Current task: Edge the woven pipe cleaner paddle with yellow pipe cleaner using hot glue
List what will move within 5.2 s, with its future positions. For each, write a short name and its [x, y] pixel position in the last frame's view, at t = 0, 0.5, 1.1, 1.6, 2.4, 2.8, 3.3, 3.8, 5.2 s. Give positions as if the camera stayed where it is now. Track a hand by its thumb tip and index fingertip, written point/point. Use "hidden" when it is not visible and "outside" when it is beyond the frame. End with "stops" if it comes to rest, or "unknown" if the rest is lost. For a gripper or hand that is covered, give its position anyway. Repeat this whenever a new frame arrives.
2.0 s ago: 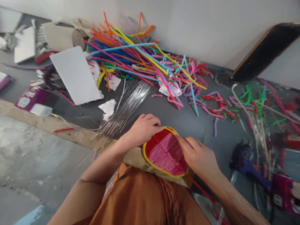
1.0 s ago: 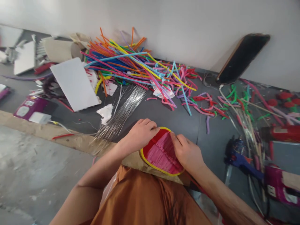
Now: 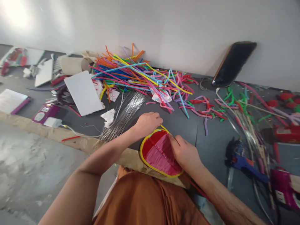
yellow pipe cleaner: [165, 129] [163, 131] [161, 129] [159, 131] [159, 131] [159, 130] [159, 130] [161, 130] [174, 139]
left hand: [159, 123]/[158, 124] [155, 125]/[153, 128] [152, 129]/[154, 131] [152, 133]/[155, 133] [153, 133]/[155, 131] [152, 133]/[155, 132] [152, 133]/[156, 133] [153, 136]/[156, 132] [160, 140]/[158, 132]
right hand: [175, 143]/[169, 135] [172, 141]/[168, 134] [168, 129]/[162, 128] [165, 129]/[161, 129] [166, 129]/[162, 130] [166, 128]/[162, 130] [166, 129]/[161, 130] [167, 131]/[162, 129] [186, 160]/[177, 150]

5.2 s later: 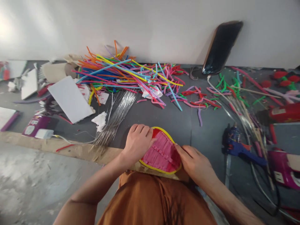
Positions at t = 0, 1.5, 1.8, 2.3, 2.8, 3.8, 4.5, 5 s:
yellow pipe cleaner: [168, 135] [168, 134] [168, 134] [167, 134] [175, 135] [202, 109] [188, 106] [193, 109]
left hand: [155, 138]/[152, 130] [152, 135]/[151, 130] [152, 139]/[150, 128] [154, 140]/[151, 130] [161, 136]/[161, 129] [157, 129]/[161, 129] [163, 127]/[161, 127] [162, 125]/[164, 122]
right hand: [183, 154]/[173, 146] [176, 153]/[171, 144] [176, 152]/[171, 142] [179, 154]/[172, 144] [185, 156]/[180, 149] [194, 114]/[186, 109] [230, 149]/[239, 148] [240, 149]/[242, 134]

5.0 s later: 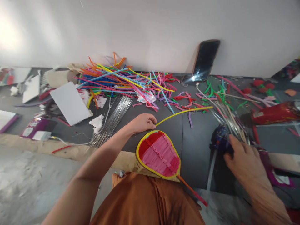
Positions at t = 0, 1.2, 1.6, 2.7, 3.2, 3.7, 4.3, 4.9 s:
yellow pipe cleaner: [183, 112] [150, 97] [148, 95] [148, 94] [147, 93] [148, 92] [182, 108] [185, 122]
blue hot glue gun: [222, 141] [190, 144] hidden hidden hidden [196, 148] [192, 138] [188, 129]
left hand: [155, 127]/[157, 125] [159, 123]/[158, 125] [159, 123]/[158, 126] [159, 124]/[157, 126] [159, 124]/[157, 126] [158, 123]/[156, 125] [159, 128]/[161, 129] [147, 130]/[150, 130]
right hand: [228, 149]/[228, 136] [184, 150]/[187, 137] unknown

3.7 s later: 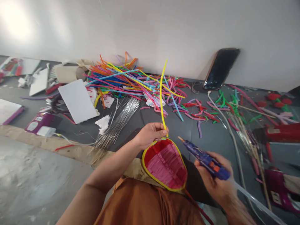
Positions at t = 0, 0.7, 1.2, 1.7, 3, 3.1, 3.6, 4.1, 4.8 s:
yellow pipe cleaner: [161, 97] [197, 118] [198, 133] [197, 133] [207, 150] [210, 152] [170, 140] stops
blue hot glue gun: [209, 162] [210, 155] [211, 149] stops
left hand: [170, 132]/[166, 133] [168, 135]/[170, 136] [154, 136]/[158, 136] [157, 142]/[159, 141] [159, 145]/[161, 140] [158, 145]/[161, 140] [158, 145]/[162, 140] [157, 140]/[160, 137] [158, 143]/[162, 139]
right hand: [199, 164]/[203, 153] [189, 139]/[180, 134] [174, 135]/[171, 135] [173, 137]/[172, 137] [178, 145]/[172, 138] [179, 147]/[173, 140] [180, 153]/[173, 144] stops

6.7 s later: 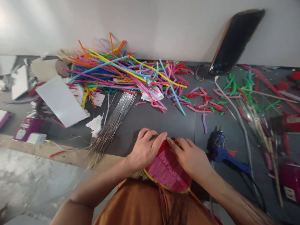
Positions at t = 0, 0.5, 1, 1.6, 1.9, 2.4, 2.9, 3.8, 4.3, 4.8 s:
yellow pipe cleaner: [169, 139] [164, 139] [164, 138] [174, 141] [176, 143] [176, 144] [178, 146] [183, 154] stops
left hand: [158, 142]/[165, 134] [156, 143]/[163, 132] [154, 140]/[161, 134] [165, 152]/[171, 143] [165, 151]/[171, 142] [167, 152]/[174, 142] [168, 151]/[174, 141] [170, 154]/[182, 149] [167, 153]/[181, 148] [168, 154]/[181, 147]
right hand: [177, 149]/[168, 139] [178, 149]/[168, 138] [178, 149]/[168, 138] [188, 155]/[179, 143] [187, 159]/[178, 147] [186, 163]/[178, 150] [187, 164]/[179, 151] [192, 173]/[184, 160] stops

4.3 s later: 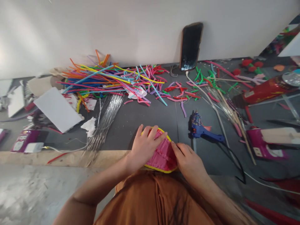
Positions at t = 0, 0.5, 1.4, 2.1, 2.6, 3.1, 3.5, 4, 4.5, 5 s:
yellow pipe cleaner: [169, 138] [168, 137] [184, 130] [187, 125] [199, 124] [168, 129] [161, 128] stops
blue hot glue gun: [197, 129] [197, 129] [197, 129] [198, 129] [196, 135] [193, 142] [180, 136] stops
left hand: [156, 139]/[166, 133] [156, 140]/[165, 131] [151, 136]/[154, 124] [151, 136]/[154, 127] stops
right hand: [179, 153]/[170, 143] [180, 153]/[171, 143] [188, 126]/[181, 120] [208, 138]/[206, 127] unknown

